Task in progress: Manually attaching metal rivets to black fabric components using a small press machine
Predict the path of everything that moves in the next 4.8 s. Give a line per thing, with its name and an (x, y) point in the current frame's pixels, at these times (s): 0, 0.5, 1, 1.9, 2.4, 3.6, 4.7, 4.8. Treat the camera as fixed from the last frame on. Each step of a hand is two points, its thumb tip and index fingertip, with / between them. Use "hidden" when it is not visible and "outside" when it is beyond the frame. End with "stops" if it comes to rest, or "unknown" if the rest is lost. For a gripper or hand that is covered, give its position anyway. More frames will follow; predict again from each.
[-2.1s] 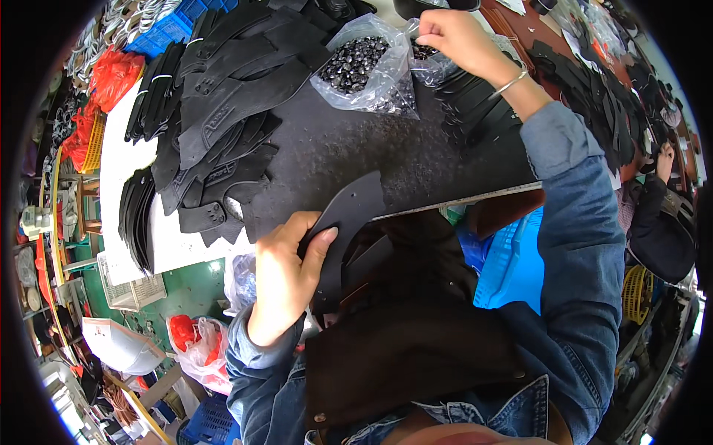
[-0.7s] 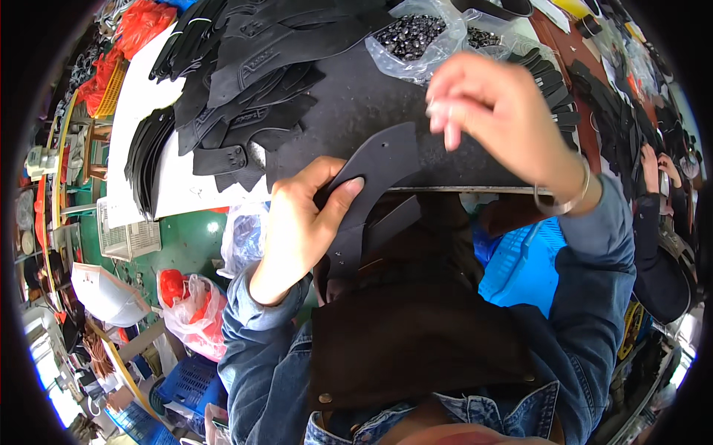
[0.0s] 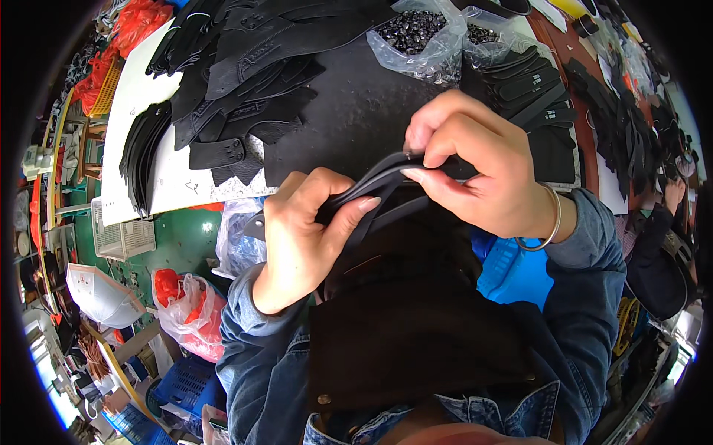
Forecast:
black leather piece with strap: (373, 184) (367, 195) (373, 203) (372, 207) (398, 218) (127, 159) hidden hidden
left hand: (367, 200)/(348, 193) (359, 180)/(344, 176) (373, 201)/(360, 183) (371, 196)/(357, 180) (396, 223)/(383, 205) (163, 105)/(156, 100) (333, 199)/(338, 165) (325, 199)/(339, 174)
right hand: (411, 172)/(438, 166) (413, 26)/(416, 17) (414, 29)/(413, 23) (407, 117)/(391, 117) (378, 198)/(389, 194) (474, 146)/(462, 86) (563, 100)/(561, 90) (563, 91)/(557, 83)

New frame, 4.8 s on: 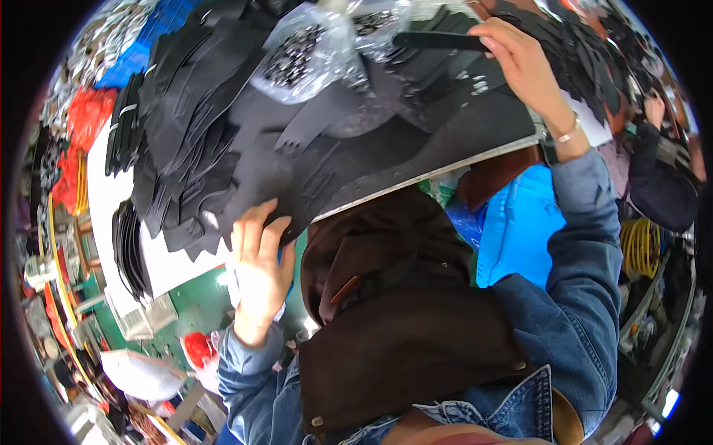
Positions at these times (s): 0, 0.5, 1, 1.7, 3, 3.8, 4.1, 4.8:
black embossed leather panel: (329, 169) (322, 167) (322, 164) (322, 187) (303, 186) (312, 188) (304, 191) (297, 241)
black leather strap: (440, 42) (351, 182) (352, 178) (346, 193) (299, 198) (320, 215) (311, 219) (283, 257)
left hand: (286, 243)/(284, 219) (291, 242)/(293, 211) (287, 242)/(293, 212) (285, 242)/(284, 228) (288, 224)/(269, 212) (302, 237)/(289, 227) (298, 239)/(279, 233) (300, 248)/(273, 245)
right hand: (483, 40)/(473, 34) (372, 23)/(373, 21) (365, 13)/(364, 15) (352, 7)/(364, 9) (284, 152)/(289, 137) (285, 62)/(299, 55) (271, 65)/(283, 55) (296, 264)/(296, 235)

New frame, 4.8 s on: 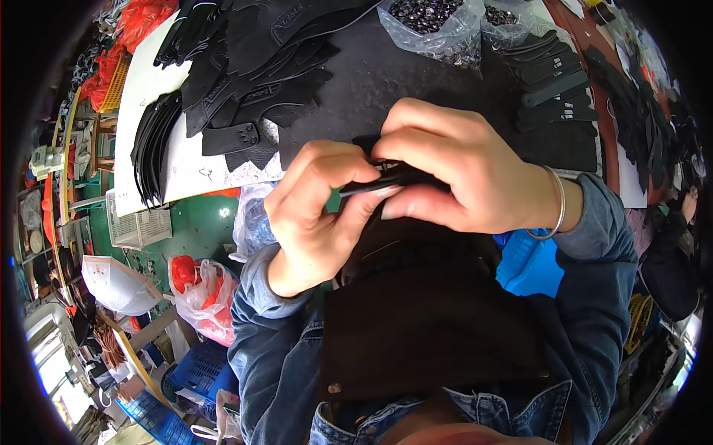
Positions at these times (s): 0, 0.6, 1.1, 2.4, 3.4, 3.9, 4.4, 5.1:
black embossed leather panel: (384, 178) (368, 166) (371, 155) (397, 160) (396, 176) (422, 187) (411, 196) (95, 197)
black leather strap: (373, 187) (350, 175) (396, 216) (416, 188) (401, 212) (422, 210) (406, 233) (87, 209)
left hand: (389, 185)/(370, 170) (365, 168)/(345, 161) (367, 159)/(355, 150) (404, 171)/(387, 160) (396, 165)/(381, 151) (416, 194)/(401, 179) (413, 189)/(389, 169) (115, 98)/(106, 104)
right hand: (389, 199)/(399, 168) (388, 184)/(409, 159) (450, 70)/(447, 54) (434, 155)/(450, 138) outside (408, 157)/(414, 155) (415, 202)/(423, 174) (403, 163)/(376, 76)

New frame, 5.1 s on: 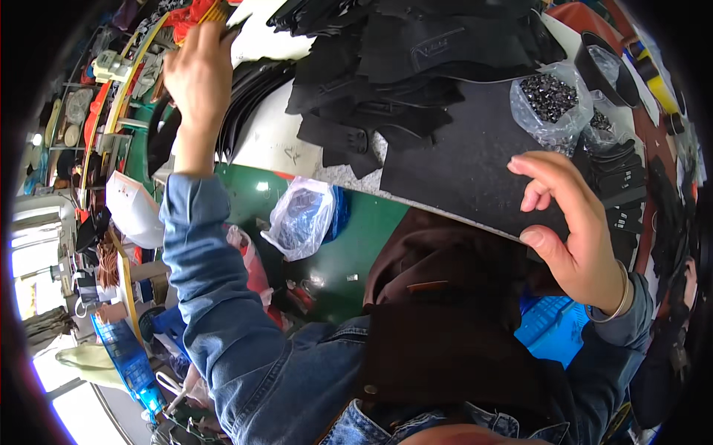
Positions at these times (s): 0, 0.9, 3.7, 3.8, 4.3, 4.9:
black embossed leather panel: (446, 50) (540, 132) (511, 199) (512, 199) (512, 201) (492, 232)
black leather strap: hidden hidden (511, 226) (512, 227) (506, 233) (482, 245)
left hand: (236, 32)/(223, 32) (454, 158)/(419, 127) (474, 225)/(473, 213) (476, 225)/(475, 212) (474, 230)/(478, 216) (491, 240)/(493, 232)
right hand: (518, 239)/(522, 157) (637, 215)/(640, 207) (549, 104)/(550, 95) (555, 101)/(555, 93) (558, 79)/(553, 72) (497, 219)/(501, 216)

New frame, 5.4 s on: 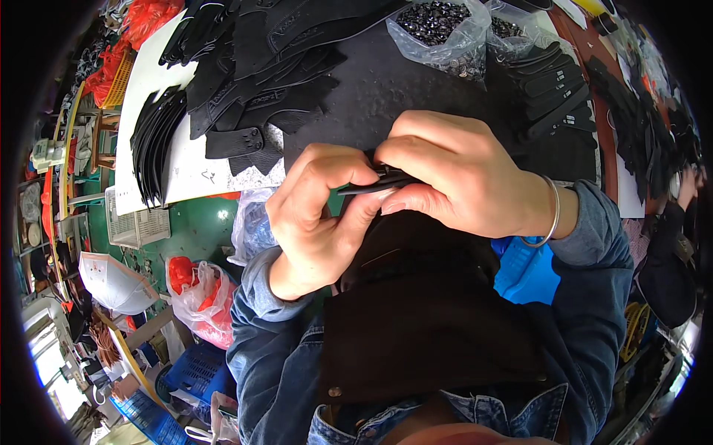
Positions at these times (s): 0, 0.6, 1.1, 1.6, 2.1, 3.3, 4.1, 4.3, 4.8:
black embossed leather panel: (384, 178) (354, 160) (394, 155) (388, 174) (384, 167) (389, 189) (383, 189) (419, 194) (398, 208)
black leather strap: (370, 188) (342, 168) (378, 203) (403, 228) (404, 226) (395, 235) (389, 226) (416, 224) (410, 249)
left hand: (389, 188)/(366, 175) (310, 168)/(282, 156) (402, 163)/(383, 137) (373, 181)/(363, 173) (368, 176)/(362, 172) (388, 179)/(366, 167) (382, 182)/(365, 169) (414, 203)/(397, 184) (413, 210)/(392, 190)
right hand: (384, 218)/(392, 169) (418, 168)/(426, 154) (434, 147)/(436, 130) (489, 23)/(490, 19) (487, 28)/(487, 29) (410, 60)/(412, 49) (427, 53)/(414, 56) (407, 162)/(415, 165) (406, 226)/(413, 186)

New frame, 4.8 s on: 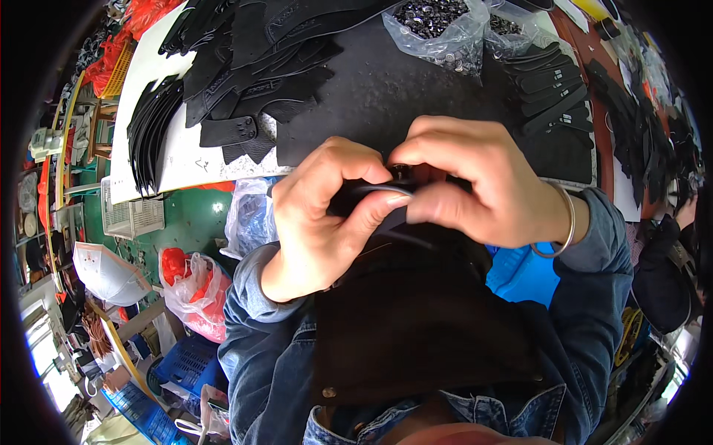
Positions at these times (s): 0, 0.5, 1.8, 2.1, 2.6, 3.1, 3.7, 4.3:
black embossed leather panel: (390, 195) (360, 185) hidden hidden hidden hidden hidden hidden
black leather strap: (401, 237) (375, 226) hidden hidden hidden hidden hidden hidden
black embossed leather panel: (295, 17) (295, 17) (291, 12) outside (404, 133) (390, 129) (395, 128) (400, 122)
black leather strap: hidden hidden hidden (550, 106) (553, 144) (412, 150) (420, 138) (384, 148)
left hand: (405, 198)/(385, 177) (376, 190)/(357, 172) (227, 17)/(218, 14) (207, 25)/(200, 21) (347, 179)/(340, 143) (334, 188)/(358, 159) (335, 187)/(357, 164) (358, 156)/(366, 137)
right hand: (397, 212)/(406, 174) (370, 207)/(382, 175) (584, 103)/(589, 91) (560, 120)/(556, 105) (561, 140)/(568, 137) (454, 61)/(453, 50) (505, 14)/(508, 16) (405, 151)/(403, 133)

